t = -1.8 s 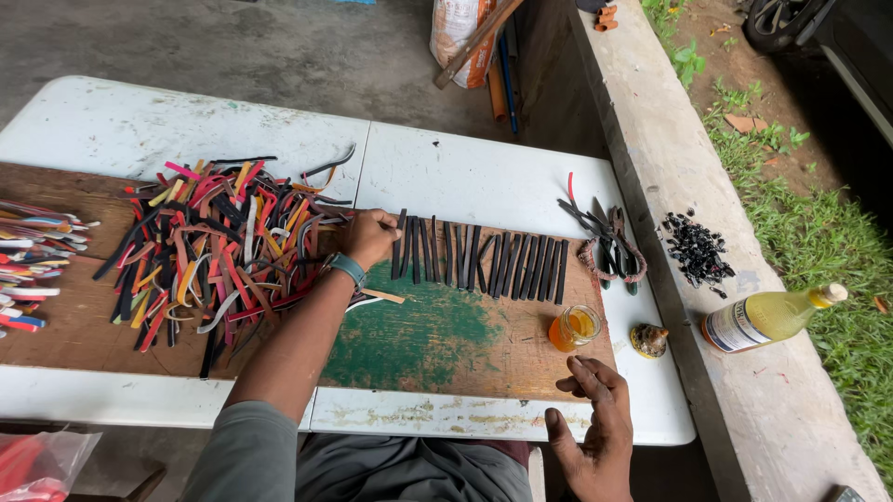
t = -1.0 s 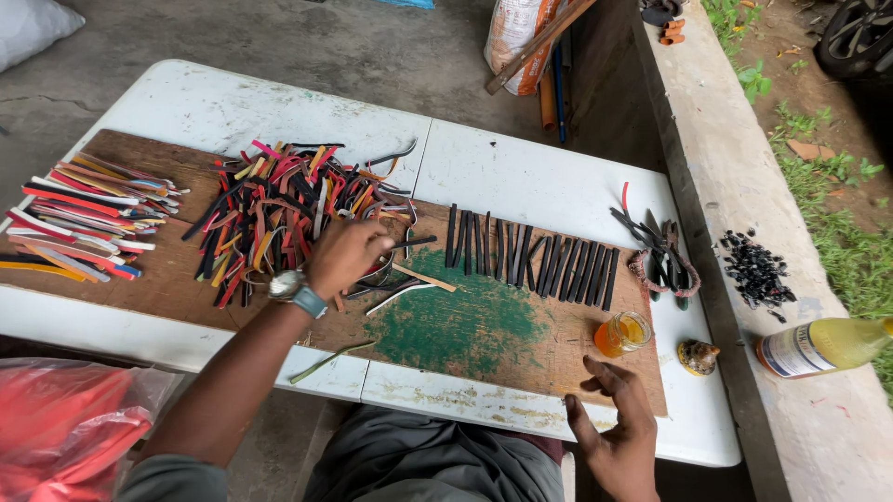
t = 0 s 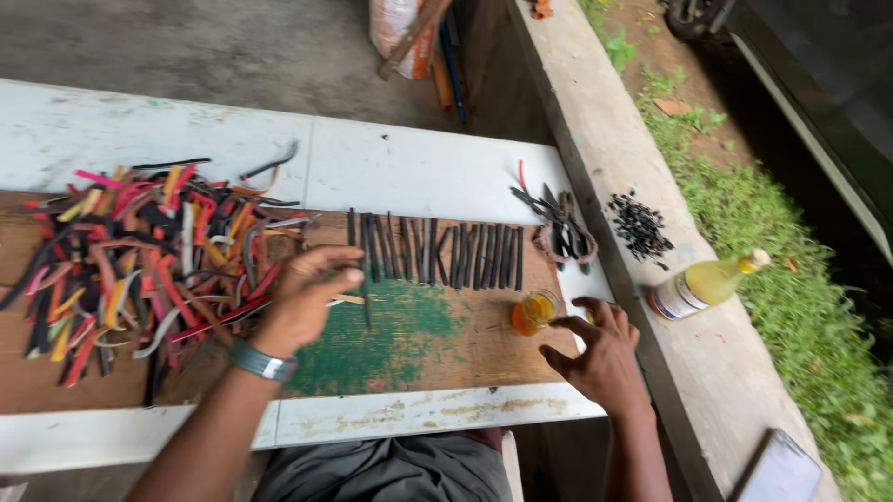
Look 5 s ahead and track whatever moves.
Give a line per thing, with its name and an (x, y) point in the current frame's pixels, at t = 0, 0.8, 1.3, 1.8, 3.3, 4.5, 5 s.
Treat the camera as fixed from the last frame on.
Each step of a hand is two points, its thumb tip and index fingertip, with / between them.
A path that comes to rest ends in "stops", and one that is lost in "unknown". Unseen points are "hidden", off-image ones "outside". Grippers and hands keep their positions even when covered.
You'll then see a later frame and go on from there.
black rubber strip: (366, 290) (438, 381) (434, 376) (431, 366) (436, 313) (427, 318) (334, 266)
left hand: (359, 276)/(361, 254) (430, 368)/(449, 335) (428, 360)/(448, 328) (426, 350)/(425, 334) (428, 346)/(432, 297) (410, 374)/(423, 303) (327, 262)/(329, 242)
right hand: (546, 352)/(554, 323) (487, 393)/(488, 321) (466, 421)/(464, 357) (444, 449)/(438, 394) (463, 432)/(452, 342) (434, 482)/(421, 416) (506, 389)/(530, 326)

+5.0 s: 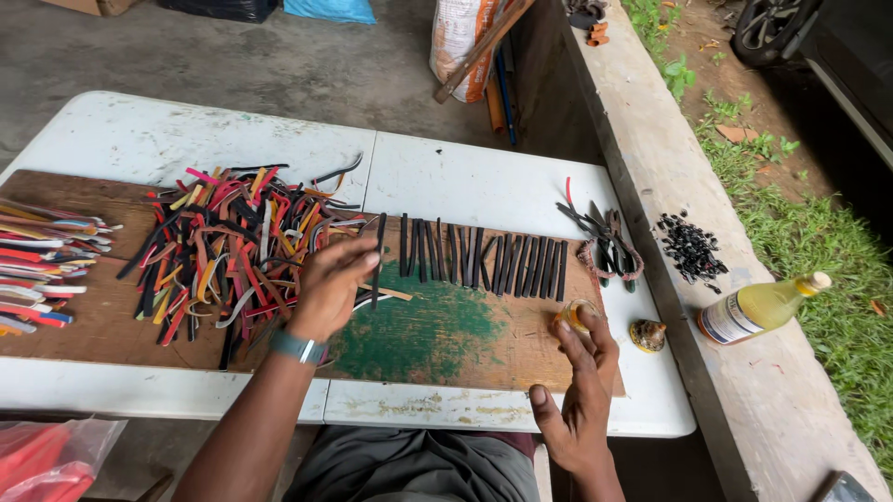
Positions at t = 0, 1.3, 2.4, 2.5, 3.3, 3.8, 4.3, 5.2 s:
black rubber strip: (378, 261) (384, 240) stops
black rubber strip: hidden hidden (254, 223) (327, 266) (454, 379) (444, 377) (441, 357) (459, 372)
left hand: (372, 256)/(375, 239) (260, 225)/(247, 210) (273, 229)/(270, 216) (318, 250)/(316, 232) (447, 370)/(476, 318) (436, 369)/(462, 316) (430, 357)/(453, 307) (452, 360)/(479, 316)
right hand: (536, 382)/(562, 324) (510, 385)/(529, 343) (558, 338)/(570, 310) (567, 337)/(579, 308) (496, 399)/(493, 322) (473, 412)/(475, 345) (581, 327)/(585, 313) (501, 399)/(500, 327)

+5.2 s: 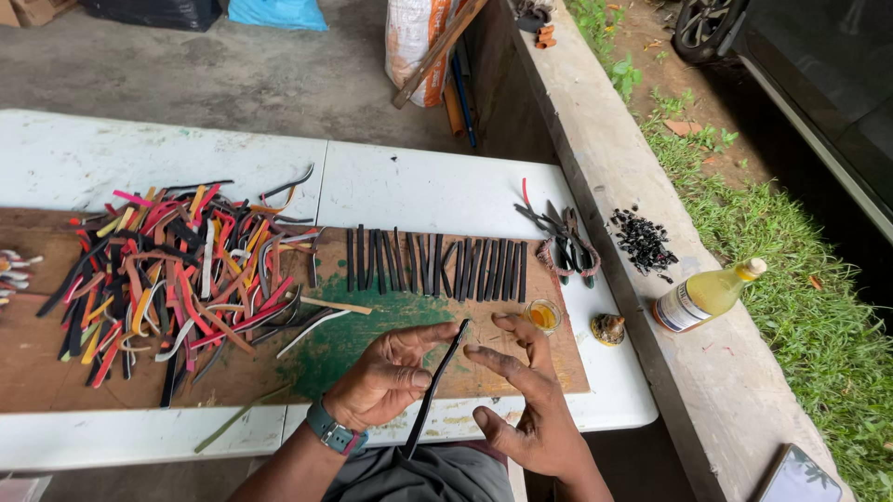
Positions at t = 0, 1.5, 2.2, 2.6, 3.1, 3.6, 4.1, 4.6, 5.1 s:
black rubber strip: (433, 388) (419, 372) (440, 374) (436, 374) (435, 361) (428, 354) (423, 321) (430, 324) (423, 362)
left hand: (424, 376)/(450, 329) (410, 377)/(427, 333) (428, 379)/(447, 335) (426, 380)/(443, 334) (421, 375)/(432, 338) (414, 365)/(419, 339) (418, 374)/(420, 308) (417, 389)/(429, 317) (410, 370)/(412, 350)
right hand: (476, 412)/(470, 339) (529, 347)/(541, 324) (463, 436)/(456, 361) (466, 439)/(457, 370) (455, 434)/(446, 364) (458, 447)/(462, 376) (435, 436)/(436, 368) (441, 455)/(431, 391) (451, 444)/(452, 382)

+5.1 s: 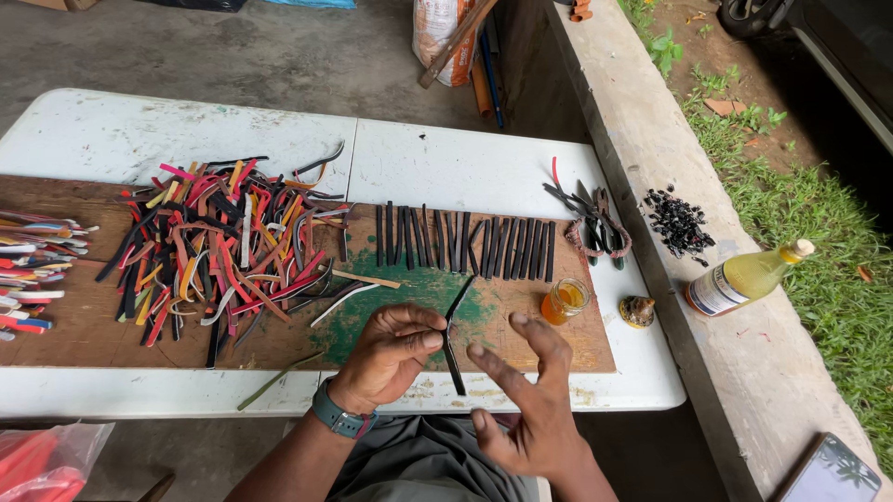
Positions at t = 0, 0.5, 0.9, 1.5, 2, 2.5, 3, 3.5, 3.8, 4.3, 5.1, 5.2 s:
black rubber strip: (448, 332) (420, 338) (375, 222) stops
black rubber strip: hidden hidden hidden hidden hidden hidden hidden hidden (286, 286) (455, 306) (468, 309) (472, 320)
left hand: (435, 339)/(437, 320) (407, 340)/(413, 307) (366, 225)/(363, 207) (365, 217)/(360, 211) (308, 247)/(299, 244) (210, 224)/(215, 219) (222, 234)/(223, 224) (207, 208)/(205, 203) (289, 248)/(279, 230) (452, 317)/(446, 300) (462, 317)/(460, 302) (465, 322)/(465, 304)
right hand: (474, 410)/(476, 350) (500, 373)/(497, 318) (554, 366)/(561, 311) (568, 331)/(546, 325) (509, 362)/(517, 327) (558, 334)/(575, 295) (552, 316)/(568, 290) (574, 324)/(587, 295) (564, 325)/(577, 294) (440, 360)/(477, 314) (475, 351)/(511, 286) (474, 355)/(518, 288)

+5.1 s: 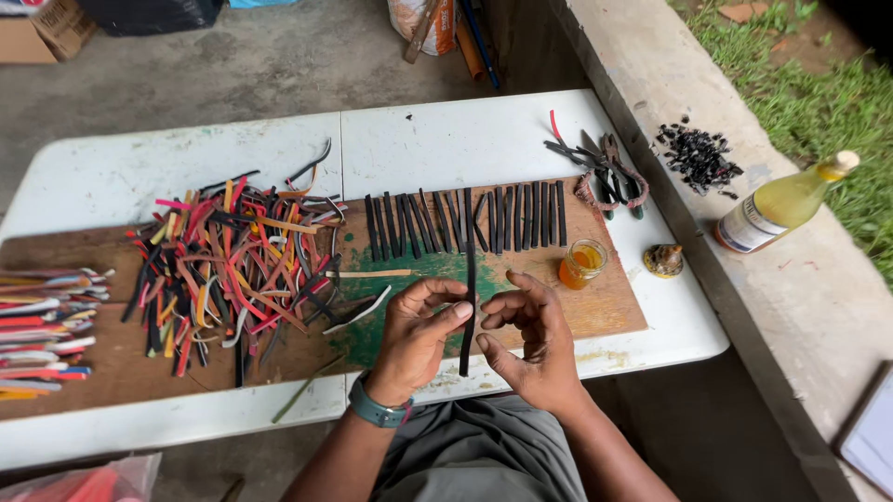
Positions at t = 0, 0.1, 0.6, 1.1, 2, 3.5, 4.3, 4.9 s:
black rubber strip: (470, 300) (475, 311) (478, 308) (466, 364) (455, 342) (464, 339) (476, 316) (474, 314)
left hand: (465, 309)/(461, 293) (467, 313)/(466, 295) (472, 323)/(473, 294) (457, 345)/(472, 299) (447, 330)/(459, 290) (451, 349)/(462, 310) (461, 345)/(470, 296) (457, 342)/(472, 290)
right hand: (480, 343)/(512, 272) (479, 346)/(519, 274) (479, 358)/(517, 287) (505, 365)/(501, 297) (591, 290)/(595, 269) (584, 298)/(594, 258) (569, 337)/(579, 289) (495, 412)/(489, 349)

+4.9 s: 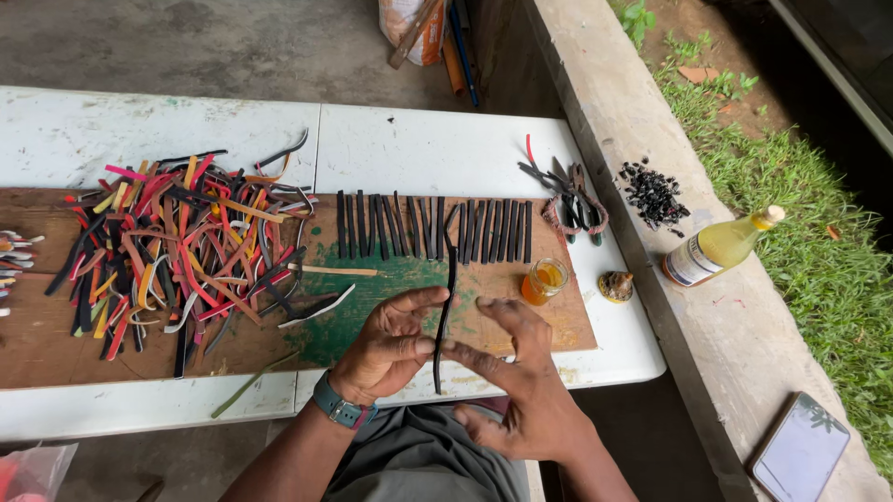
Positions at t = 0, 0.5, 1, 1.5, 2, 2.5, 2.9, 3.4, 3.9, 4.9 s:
black rubber strip: (444, 318) (437, 310) (439, 297) (431, 284) (437, 292) (414, 310) (312, 311) (334, 218) (335, 213) (327, 196)
left hand: (427, 345)/(443, 295) (427, 342)/(434, 293) (430, 334)/(435, 280) (426, 333)/(426, 263) (426, 348)/(435, 272) (398, 367)/(409, 287) (306, 312)/(300, 279) (324, 213)/(325, 205) (333, 208)/(329, 192) (356, 256)/(356, 244)
right hand: (462, 414)/(458, 352) (554, 299)/(558, 283) (515, 389)/(464, 304) (454, 411)/(444, 329) (456, 413)/(443, 343) (476, 354)/(484, 287) (499, 350)/(508, 305) (392, 288)/(419, 240) (368, 304)/(403, 250) (423, 288)/(451, 247)

